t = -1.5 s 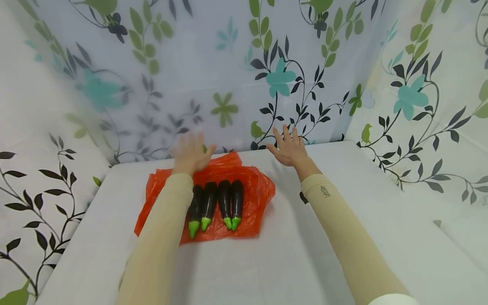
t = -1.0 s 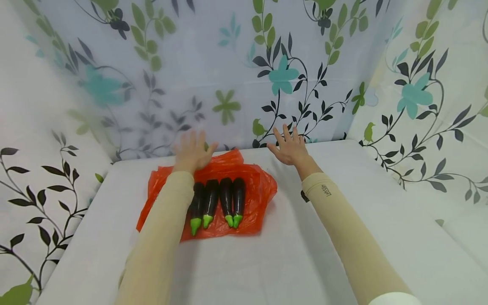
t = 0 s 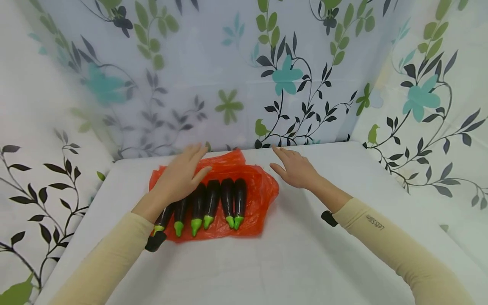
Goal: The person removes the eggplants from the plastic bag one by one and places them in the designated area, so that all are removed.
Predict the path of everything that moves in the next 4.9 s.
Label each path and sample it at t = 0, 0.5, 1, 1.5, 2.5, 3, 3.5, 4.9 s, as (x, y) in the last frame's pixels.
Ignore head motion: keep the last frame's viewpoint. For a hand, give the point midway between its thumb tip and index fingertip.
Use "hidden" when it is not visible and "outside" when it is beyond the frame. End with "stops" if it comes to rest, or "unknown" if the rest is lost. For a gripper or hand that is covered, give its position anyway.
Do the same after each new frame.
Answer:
dark purple eggplant with green stem: (240, 202) (240, 202) (240, 202) (240, 202) (240, 202) (240, 201) (240, 201) (255, 176)
left hand: (205, 160) (183, 199) (162, 213) (149, 218) (151, 221) stops
right hand: (268, 156) (271, 170) (263, 177) (251, 183) (235, 194) (234, 198) (232, 203) (250, 183)

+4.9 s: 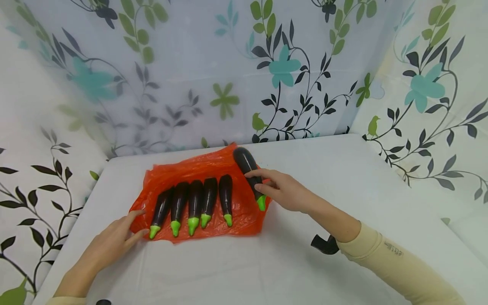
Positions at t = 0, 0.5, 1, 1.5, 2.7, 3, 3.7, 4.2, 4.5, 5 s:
dark purple eggplant with green stem: (251, 175) (275, 155) (278, 157) (275, 166) stops
right hand: (247, 182) (268, 159) (274, 159) (269, 166) (270, 165) (271, 160) (254, 165) (242, 176) (236, 187) (226, 200)

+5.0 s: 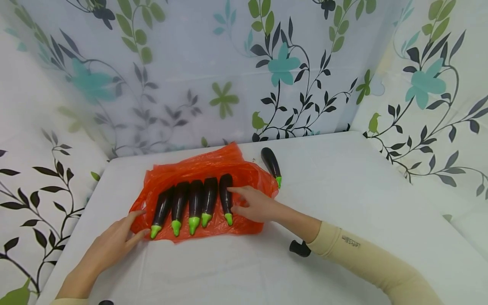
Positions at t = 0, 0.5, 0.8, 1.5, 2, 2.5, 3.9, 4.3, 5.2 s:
dark purple eggplant with green stem: (226, 197) (226, 197) (226, 197) (226, 197) (228, 197) (231, 198) (272, 153) (280, 153) (284, 162)
right hand: (226, 199) (221, 208) (221, 210) (221, 211) (223, 206) (226, 206) (268, 159) (275, 158) (278, 168)

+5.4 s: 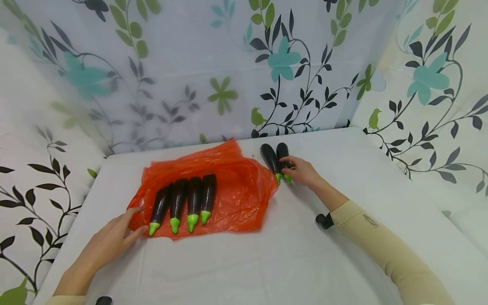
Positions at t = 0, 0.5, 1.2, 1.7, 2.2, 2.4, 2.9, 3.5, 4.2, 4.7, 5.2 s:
right hand: (277, 166) (276, 166) (278, 161) (272, 161) (258, 164) (248, 174) (226, 193) (215, 207) (206, 210) (205, 212) (202, 213)

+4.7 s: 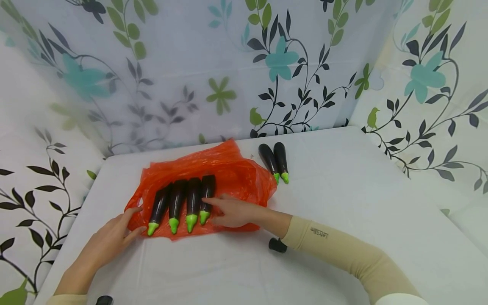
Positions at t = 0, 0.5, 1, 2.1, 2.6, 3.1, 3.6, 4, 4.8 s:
dark purple eggplant with green stem: (207, 197) (206, 197) (208, 197) (224, 198) (251, 150) (280, 135) (289, 143) (292, 153) (291, 158)
right hand: (203, 212) (201, 213) (202, 209) (228, 207) (257, 168) (280, 146) (288, 149) (289, 158) (289, 163)

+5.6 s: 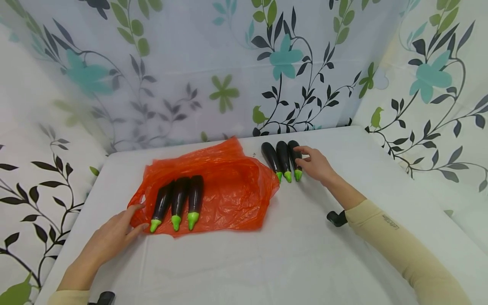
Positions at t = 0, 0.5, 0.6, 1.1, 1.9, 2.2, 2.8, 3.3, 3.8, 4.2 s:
right hand: (291, 155) (271, 156) (264, 159) (234, 179) (201, 208) (197, 213) (191, 217) (188, 219) (187, 218) (193, 210)

